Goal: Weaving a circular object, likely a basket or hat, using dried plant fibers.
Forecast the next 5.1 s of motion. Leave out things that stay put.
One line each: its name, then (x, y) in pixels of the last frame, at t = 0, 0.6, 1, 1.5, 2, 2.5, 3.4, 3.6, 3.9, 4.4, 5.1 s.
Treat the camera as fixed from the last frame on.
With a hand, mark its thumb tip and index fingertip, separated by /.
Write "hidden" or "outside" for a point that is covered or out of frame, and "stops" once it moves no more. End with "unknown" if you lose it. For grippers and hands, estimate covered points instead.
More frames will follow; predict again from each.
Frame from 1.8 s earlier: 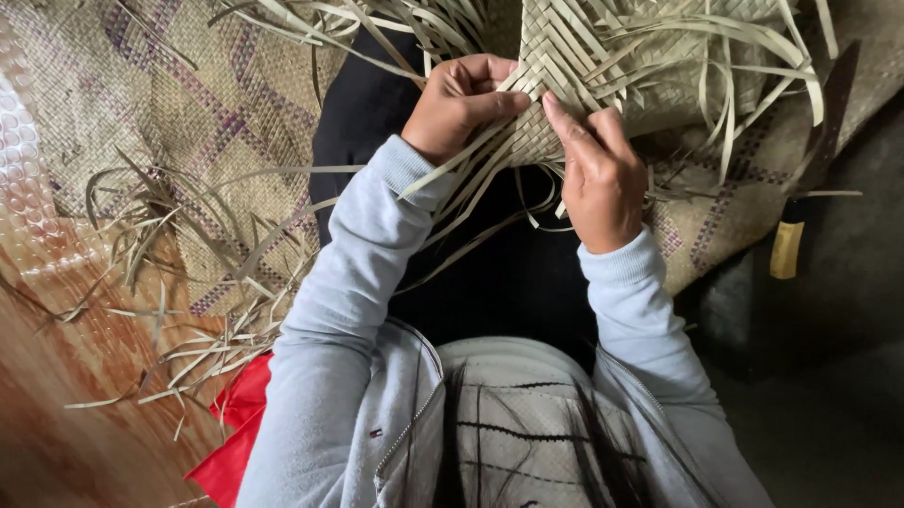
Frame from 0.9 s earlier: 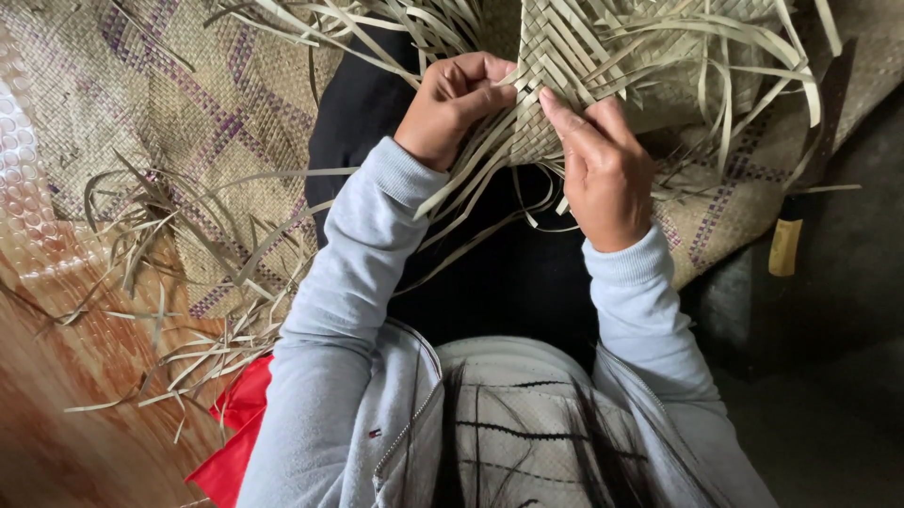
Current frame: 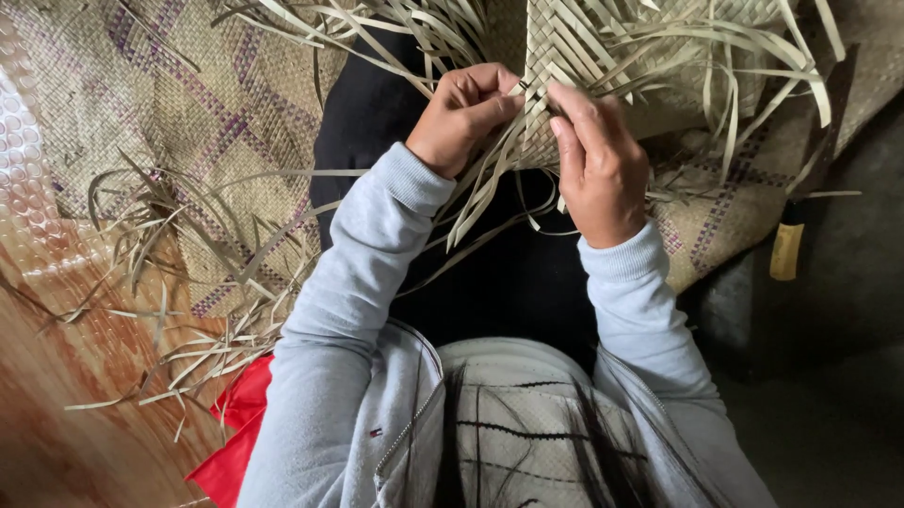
left hand: (516, 105)/(521, 105) (499, 110)/(519, 94) (509, 151)/(513, 142) (496, 111)/(498, 109) (502, 106)/(509, 104) (503, 106)/(507, 103) (503, 103)/(508, 103) (504, 100)/(510, 98) (505, 101)/(509, 98) (504, 63)/(510, 104) (517, 113)/(510, 114)
right hand: (557, 116)/(554, 85) (550, 126)/(546, 94) (552, 128)/(548, 96) (550, 129)/(545, 99) (548, 129)/(544, 99) (546, 131)/(541, 101) (546, 129)/(541, 98) (545, 129)/(541, 97) (546, 129)/(535, 91) (546, 126)/(519, 103) (553, 141)/(545, 125)

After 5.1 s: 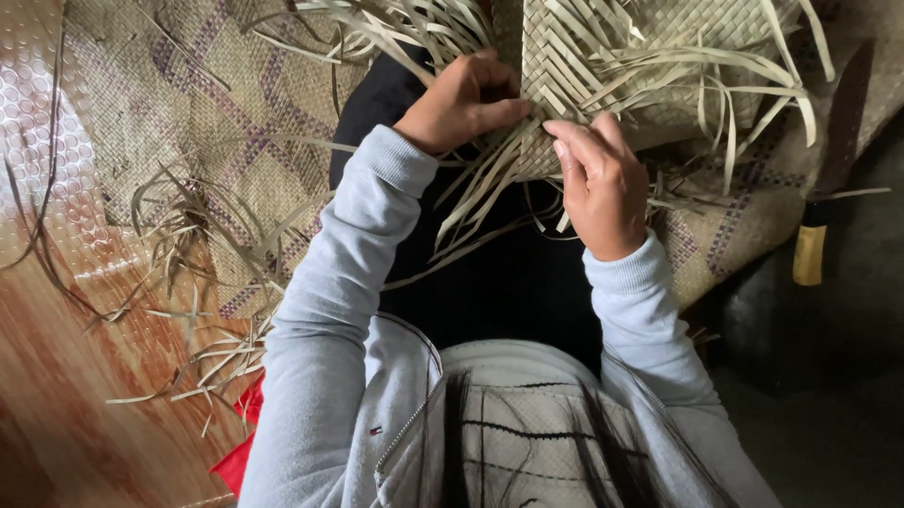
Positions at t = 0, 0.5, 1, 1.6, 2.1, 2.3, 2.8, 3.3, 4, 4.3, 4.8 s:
left hand: (523, 113)/(516, 114) (536, 121)/(525, 125) (530, 120)/(525, 122) (531, 122)/(520, 128) (531, 122)/(519, 130) (531, 117)/(521, 128) (524, 106)/(506, 118) (516, 84)/(503, 99) (527, 134)/(518, 115) (515, 87)/(509, 99) (527, 119)/(529, 102)
right hand: (559, 141)/(550, 124) (563, 158)/(545, 126) (561, 166)/(537, 129) (562, 177)/(542, 141) (563, 188)/(544, 145) (569, 183)/(546, 143) (587, 193)/(567, 157) (633, 230)/(622, 197) (568, 173)/(578, 171) (585, 180)/(594, 177) (575, 173)/(560, 145)

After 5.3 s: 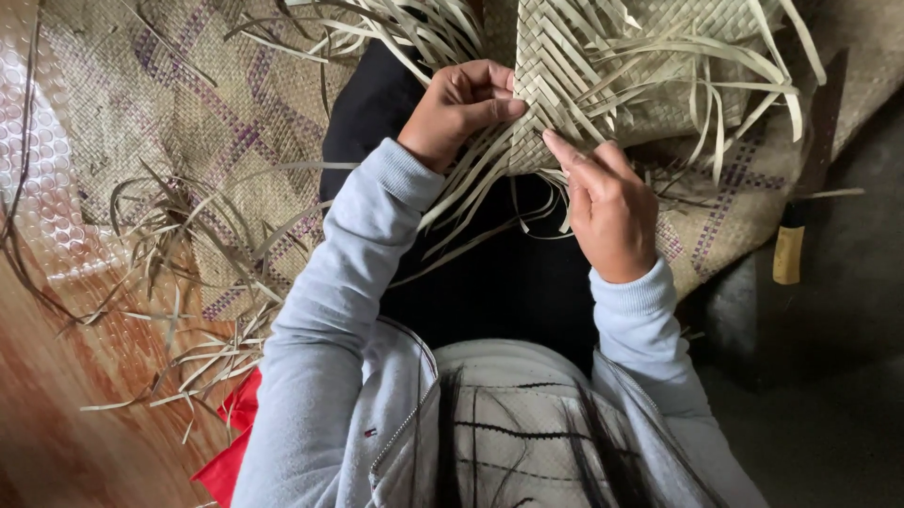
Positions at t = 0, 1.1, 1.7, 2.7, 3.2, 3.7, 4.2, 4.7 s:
small black-handled weaving tool: hidden hidden hidden (534, 128) (538, 132) (552, 144) (564, 140) (559, 147)
left hand: (517, 112)/(521, 93) (514, 117)/(514, 108) (515, 113)/(516, 112) (514, 132)/(513, 106) (506, 124)/(517, 114) (470, 134)/(483, 113) (450, 143)/(465, 124) (535, 181)/(541, 169)
right hand: (573, 167)/(547, 133) (550, 156)/(538, 127) (550, 149)/(536, 123) (548, 145)/(535, 122) (547, 142)/(539, 128) (539, 149)/(543, 122) (585, 153)/(579, 131) (552, 192)/(563, 199)

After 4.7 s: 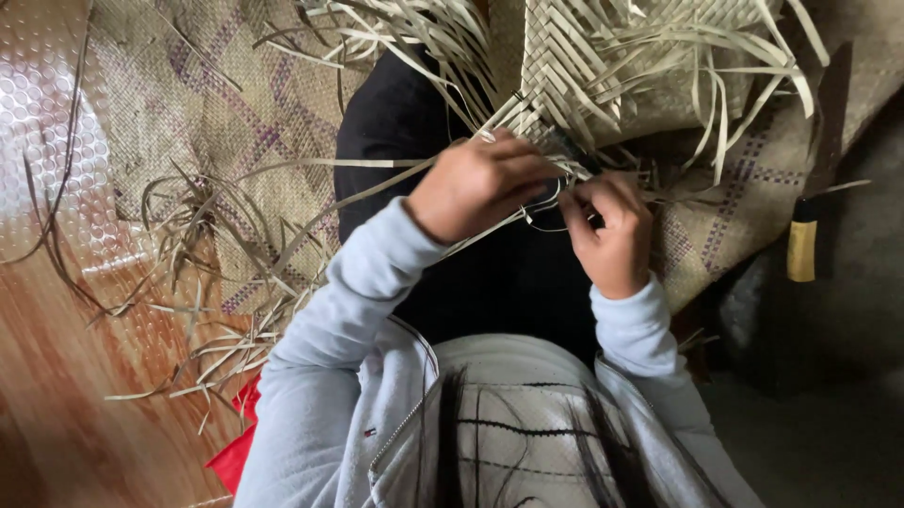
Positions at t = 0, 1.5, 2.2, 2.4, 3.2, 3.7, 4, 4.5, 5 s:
woven straw piece with loose strips: (610, 73) (647, 63) (628, 77) stops
left hand: (542, 181)/(548, 169) (533, 152)/(538, 153) (520, 129)/(517, 129) (519, 123)/(522, 120) (524, 117)/(527, 114) (525, 119)/(530, 117) (525, 115)/(530, 113) (537, 122)/(534, 122) (529, 136)/(547, 104)
right hand: (561, 192)/(573, 199) (575, 162)/(580, 141) (570, 155)/(571, 140) (571, 154)/(572, 142) (570, 154)/(571, 144) (573, 153)/(570, 143) (573, 152)/(571, 142) (570, 154)/(565, 142) (569, 160)/(566, 141)

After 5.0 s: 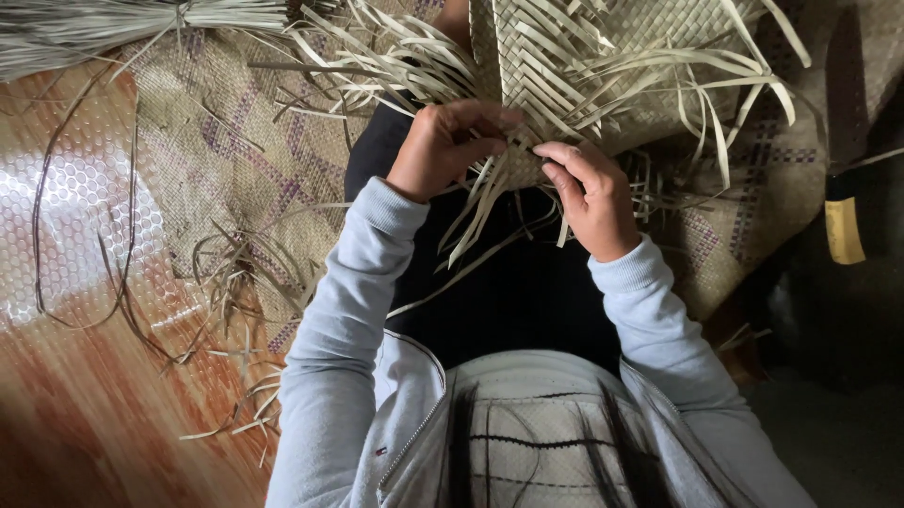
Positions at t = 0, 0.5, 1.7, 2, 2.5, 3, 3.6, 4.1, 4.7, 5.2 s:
woven straw piece with loose strips: (588, 83) (604, 76) (590, 83) (579, 78) (568, 64) (561, 66) (569, 65) (556, 61) (550, 56) (542, 52)
small black-handled weaving tool: (551, 164) (552, 163) (536, 155) (525, 155) (568, 191) (607, 224) (618, 236) (658, 227) (554, 161) (557, 146)
left hand: (502, 151)/(513, 118) (513, 143)/(508, 126) (525, 142)/(505, 151) (521, 139)/(491, 152) (491, 113)/(496, 117) (484, 105)/(463, 126) (501, 150)/(494, 136) (484, 112)/(482, 116) (472, 111)/(480, 115) (469, 119)/(475, 114)
right hand: (547, 167)/(538, 150) (556, 170)/(545, 152) (553, 176)/(528, 149) (540, 181)/(517, 153) (579, 203)/(561, 174) (604, 231)/(593, 206) (601, 238)/(604, 221) (629, 220)/(642, 214) (521, 155)/(534, 155) (526, 148)/(529, 150)

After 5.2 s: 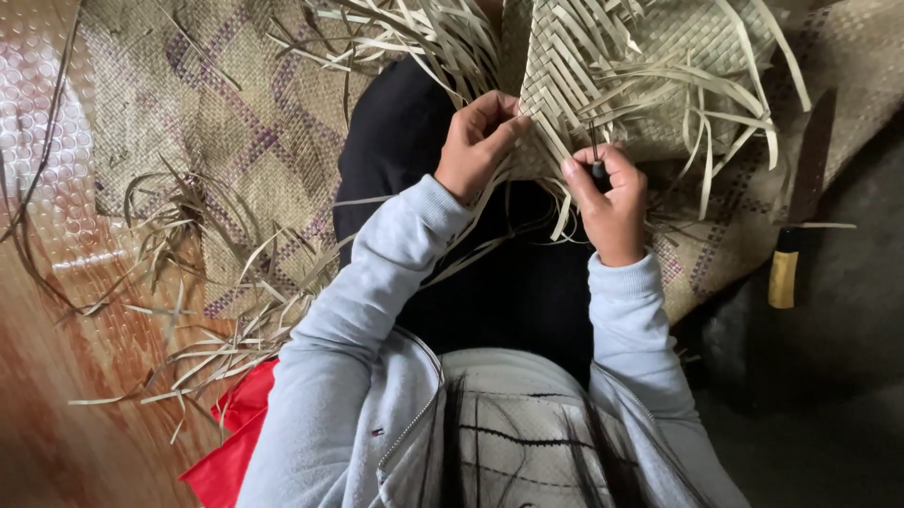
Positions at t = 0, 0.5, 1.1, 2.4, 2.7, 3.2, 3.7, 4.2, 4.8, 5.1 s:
woven straw piece with loose strips: (610, 83) (611, 83) (610, 84) (615, 97) (614, 101) (621, 102) (612, 98) (611, 98) (618, 100) (622, 102)
small black-handled weaving tool: (599, 172) (592, 175) (599, 171) (557, 162) (552, 161) (549, 157) (553, 152) stops
left hand: (521, 125)/(526, 122) (514, 114)/(520, 103) (512, 117)/(516, 107) (530, 138)/(532, 129) (533, 146)/(532, 131) (535, 147)/(534, 138) (524, 140)/(534, 121) (523, 142)/(532, 127) (522, 139)/(534, 126) (527, 145)/(537, 135)
right hand: (568, 167)/(571, 169) (562, 168)/(571, 166) (570, 163)/(577, 164) (577, 189)/(563, 157) (575, 187)/(559, 160) (573, 188)/(558, 160) (566, 171)/(557, 146) (558, 169)/(556, 149) (570, 173)/(562, 151) (561, 170)/(564, 157)

